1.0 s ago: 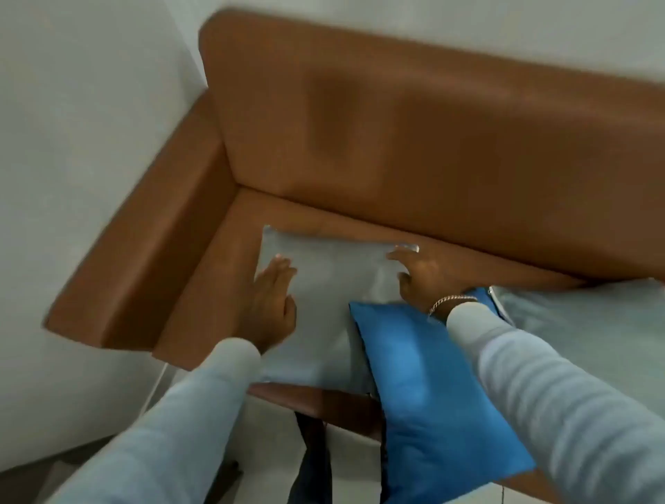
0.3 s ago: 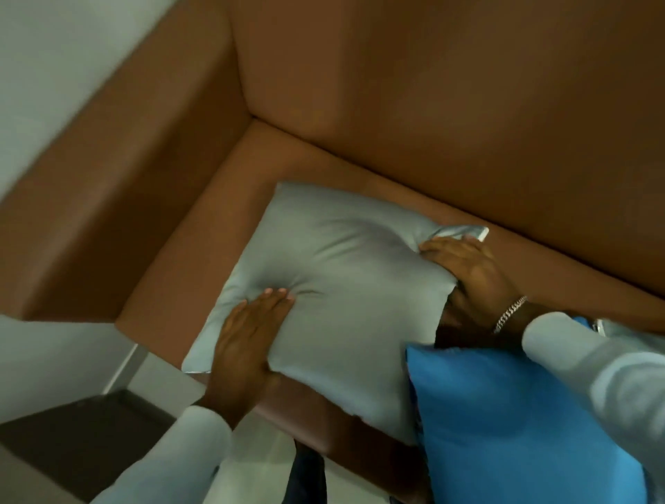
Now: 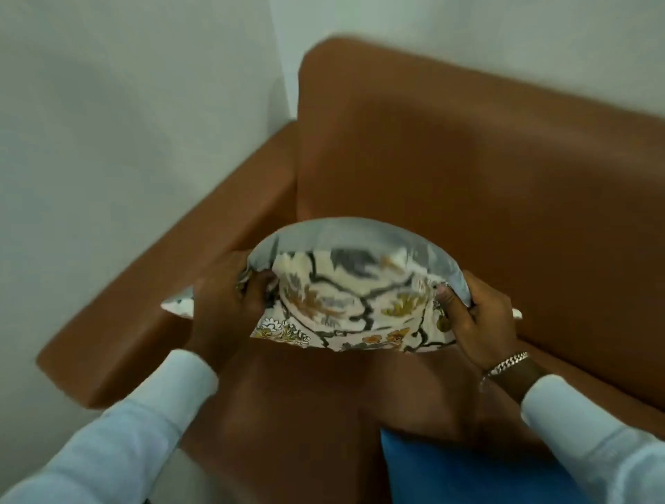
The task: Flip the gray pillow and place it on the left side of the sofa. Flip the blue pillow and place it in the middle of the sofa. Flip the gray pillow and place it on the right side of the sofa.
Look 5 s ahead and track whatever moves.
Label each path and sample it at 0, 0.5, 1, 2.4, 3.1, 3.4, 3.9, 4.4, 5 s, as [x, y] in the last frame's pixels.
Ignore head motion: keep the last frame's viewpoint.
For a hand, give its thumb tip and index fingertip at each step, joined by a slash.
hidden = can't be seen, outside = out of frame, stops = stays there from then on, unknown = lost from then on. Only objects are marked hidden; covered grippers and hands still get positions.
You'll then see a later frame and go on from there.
gray pillow with cream floral face: [351, 286] [356, 215] stops
blue pillow with fan pattern: [473, 475] [473, 475] [473, 475] outside [661, 336] outside outside stops
left hand: [265, 267]/[262, 262] [283, 146]/[294, 151] [372, 299]/[364, 259] [552, 443]/[527, 409] [595, 251]/[548, 266] [567, 331]/[564, 293] outside outside outside
right hand: [442, 287]/[443, 298] [432, 189]/[436, 213] [454, 346]/[474, 313] outside outside outside outside outside outside

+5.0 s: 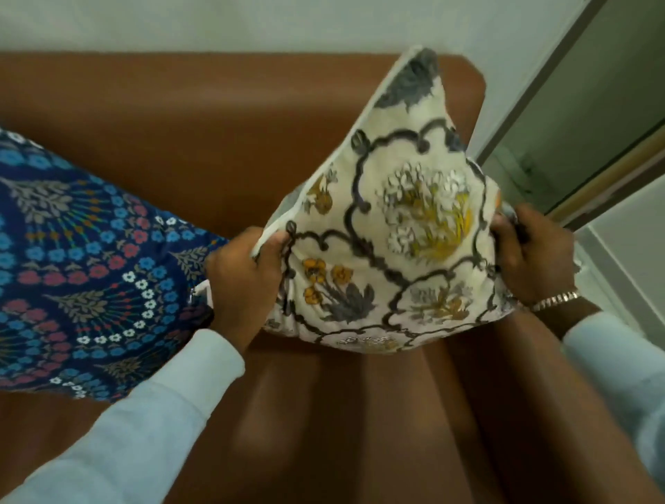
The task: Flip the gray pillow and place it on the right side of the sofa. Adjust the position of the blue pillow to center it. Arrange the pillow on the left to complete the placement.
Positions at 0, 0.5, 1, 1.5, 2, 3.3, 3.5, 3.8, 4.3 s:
blue pillow with fan pattern: [78, 275] [78, 275] [78, 275] [78, 275] [42, 280] [91, 273] [106, 268] [124, 272] [124, 272]
gray pillow with cream floral face: [390, 239] [379, 244] [376, 238] [377, 248] [377, 248] [377, 248] [377, 248] [377, 248] hidden
left hand: [280, 227]/[276, 248] [358, 244]/[353, 199] [377, 248]/[356, 193] [184, 246]/[153, 189] outside [33, 280]/outside outside outside outside
right hand: [498, 212]/[497, 229] [440, 203]/[449, 173] [402, 224]/[420, 182] [338, 187]/[355, 156] [114, 281]/[152, 239] [50, 275]/[46, 223] [145, 233]/[186, 200] outside outside

